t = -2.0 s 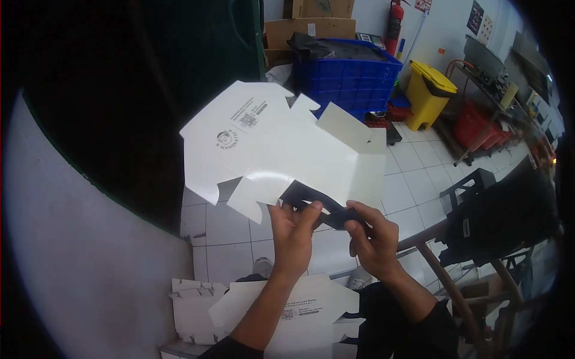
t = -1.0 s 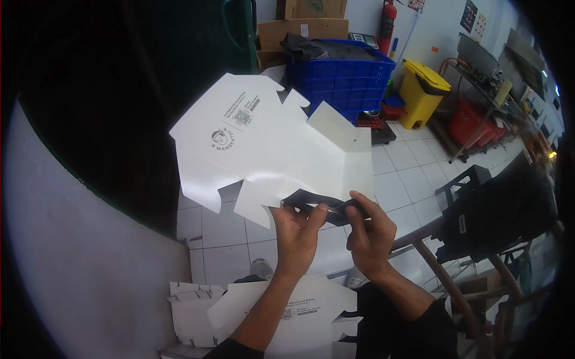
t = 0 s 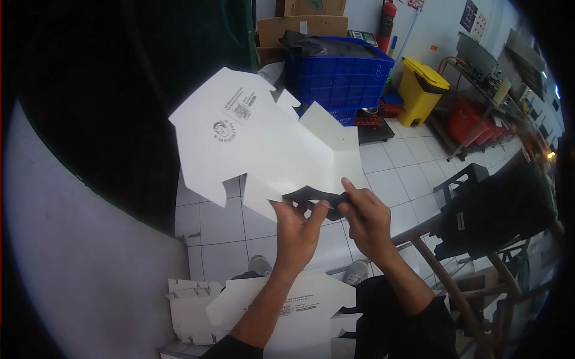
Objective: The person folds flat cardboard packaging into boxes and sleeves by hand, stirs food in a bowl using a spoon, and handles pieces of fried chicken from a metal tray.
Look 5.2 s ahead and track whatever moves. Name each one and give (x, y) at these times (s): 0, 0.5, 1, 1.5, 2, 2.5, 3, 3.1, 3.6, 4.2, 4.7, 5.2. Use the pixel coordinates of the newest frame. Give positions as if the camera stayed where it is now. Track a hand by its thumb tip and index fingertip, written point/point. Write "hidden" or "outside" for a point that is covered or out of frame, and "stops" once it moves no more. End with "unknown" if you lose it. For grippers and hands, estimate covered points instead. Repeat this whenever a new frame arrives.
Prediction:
navy and orange cardboard food box, white inside: (274, 151) (274, 154) (279, 152) (290, 168) (355, 171) (361, 179) (353, 199) stops
left hand: (325, 203)/(295, 179) (324, 202)/(293, 182) (325, 207)/(296, 182) (306, 192)/(273, 171) (354, 215)/(321, 168) (349, 220)/(341, 185) (355, 220)/(338, 181) (354, 217)/(337, 184) (332, 205)/(333, 188) (351, 222)/(326, 175) (347, 218)/(320, 173) (346, 216)/(320, 173)
right hand: (341, 207)/(343, 180) (337, 209)/(341, 186) (336, 209)/(336, 198) (371, 200)/(361, 179) (369, 200)/(362, 172) (362, 204)/(371, 164) (371, 201)/(363, 183) (367, 203)/(360, 185) (344, 218)/(338, 201) (372, 200)/(370, 189) (368, 203)/(366, 196) (367, 204)/(362, 195)

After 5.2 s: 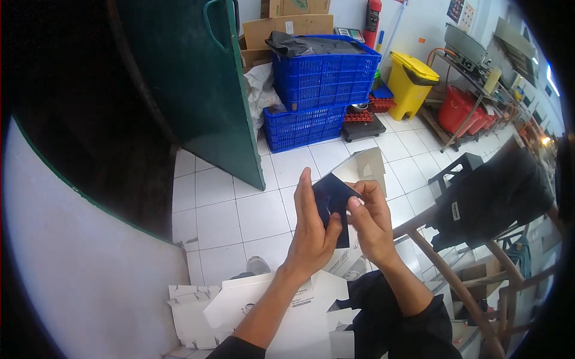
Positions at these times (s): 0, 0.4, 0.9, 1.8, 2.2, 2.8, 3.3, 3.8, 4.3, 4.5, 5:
navy and orange cardboard food box, white inside: (341, 193) (345, 191) (341, 185) (329, 174) (322, 163) (321, 159) (321, 153) (322, 159) (347, 145) (359, 142) (354, 155)
left hand: (335, 212)/(306, 172) (335, 210)/(313, 175) (320, 206)/(301, 176) (252, 182)/(278, 175) (248, 189)/(268, 185) (245, 193)/(256, 188) (245, 186)/(264, 174) (260, 185)/(259, 171) (260, 188)/(261, 173) (272, 192)/(281, 174) (322, 199)/(286, 186)
right hand: (354, 199)/(349, 191) (351, 200)/(357, 189) (335, 220)/(342, 221) (327, 247)/(312, 247) (387, 221)/(412, 200) (402, 189)/(418, 165) (381, 228)/(382, 184) (351, 230)/(348, 220) (363, 202)/(372, 184) (368, 195)/(379, 178) (359, 198)/(368, 186)

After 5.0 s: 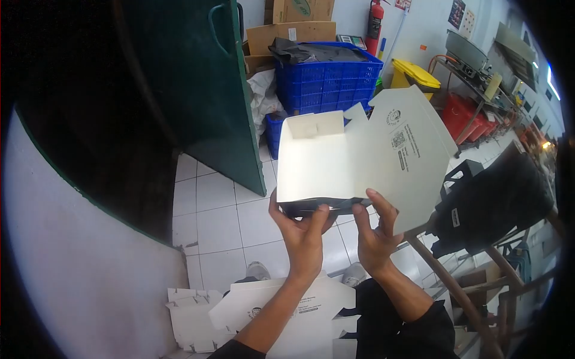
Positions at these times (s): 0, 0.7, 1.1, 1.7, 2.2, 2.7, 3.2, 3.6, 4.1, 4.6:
navy and orange cardboard food box, white inside: (355, 162) (346, 156) (313, 175) (327, 172) (325, 178) (342, 175) (345, 157) (356, 197) (357, 202) (366, 208)
left hand: (323, 205)/(287, 192) (335, 210)/(288, 182) (245, 190)/(268, 183) (220, 198)/(236, 175) (219, 202)/(233, 179) (204, 212)/(244, 180) (281, 200)/(264, 169) (344, 240)/(336, 186) (353, 242)/(344, 190) (339, 216)/(340, 203)
right hand: (359, 204)/(368, 193) (346, 209)/(344, 197) (342, 240)/(340, 229) (362, 252)/(355, 246) (367, 260)/(359, 256) (380, 245)/(374, 241) (393, 201)/(386, 192) (400, 186)/(367, 177) (377, 198)/(365, 189) (349, 222)/(343, 212)

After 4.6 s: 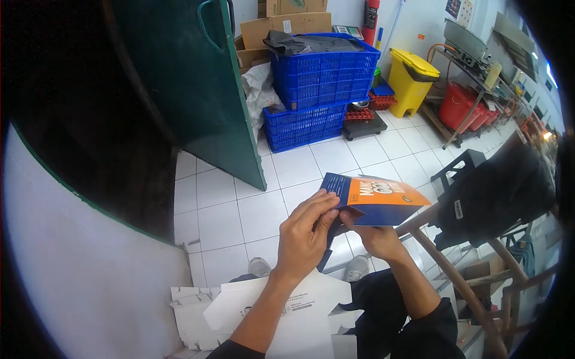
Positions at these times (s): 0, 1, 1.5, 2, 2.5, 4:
navy and orange cardboard food box, white inside: (364, 202) (364, 188) (351, 201) (356, 199) (342, 192) (411, 264)
left hand: (336, 212)/(336, 198) (345, 227)/(332, 177) (331, 218)/(324, 179) (324, 211)/(316, 177) (311, 202)/(284, 177) (415, 340)/(435, 334)
right hand: (347, 217)/(340, 206) (373, 192)/(364, 179) (354, 204)/(355, 191) (342, 214)/(347, 191) (400, 195)/(405, 183) (419, 282)/(415, 276)

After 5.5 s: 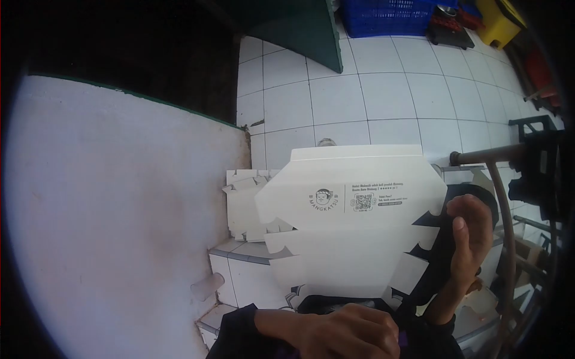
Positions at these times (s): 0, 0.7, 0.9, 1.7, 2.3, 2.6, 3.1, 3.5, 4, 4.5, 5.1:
flat white and navy cardboard box blank: (346, 224) (346, 224) (346, 224) (346, 224) (353, 226) (353, 228) (365, 225) (366, 223) (407, 118) (429, 26) (420, 60)
left hand: outside outside outside (377, 234)/(389, 222) (259, 184)/(266, 179) (262, 253)/(276, 238) (289, 278)/(293, 272) (279, 289)/(264, 269) (249, 206)/(265, 176) (397, 46)/(404, 42) (394, 60)/(410, 73)
right hand: (456, 220)/(466, 198) (460, 208)/(465, 184) (459, 206)/(464, 183) (460, 207)/(465, 181) (421, 226)/(449, 184) (409, 247)/(447, 208) (417, 277)/(432, 262) (433, 283)/(444, 275) (527, 199)/(531, 176) (525, 92)/(513, 71) (501, 110)/(501, 107)

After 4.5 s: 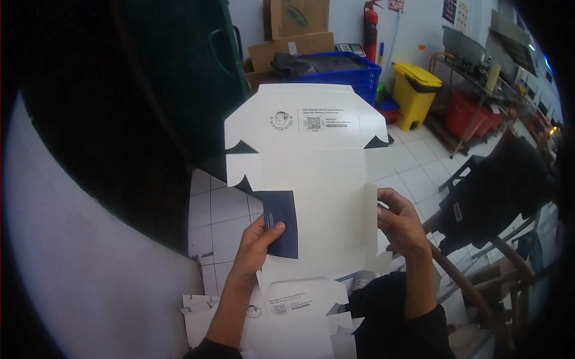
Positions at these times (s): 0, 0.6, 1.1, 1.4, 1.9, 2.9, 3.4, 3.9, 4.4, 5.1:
flat white and navy cardboard box blank: (314, 184) (315, 200) (296, 188) (296, 191) (297, 177) (267, 198) (263, 193) (264, 187) (268, 186) (269, 185)
left hand: (280, 221)/(288, 212) (280, 229)/(297, 228) (253, 199)/(278, 192) (252, 205)/(271, 194) (292, 220)/(314, 217) (248, 212)/(272, 203) (281, 214)/(298, 208) (295, 214)/(305, 209) (309, 222)/(309, 216) (313, 222)/(312, 212)
right hand: (376, 208)/(372, 193) (365, 226)/(368, 222) (376, 203)/(360, 198) (351, 222)/(352, 210) (362, 219)/(362, 205) (341, 251)/(334, 209) (333, 233)/(336, 210) (340, 231)/(344, 210) (336, 238)/(336, 214) (338, 230)/(340, 211)

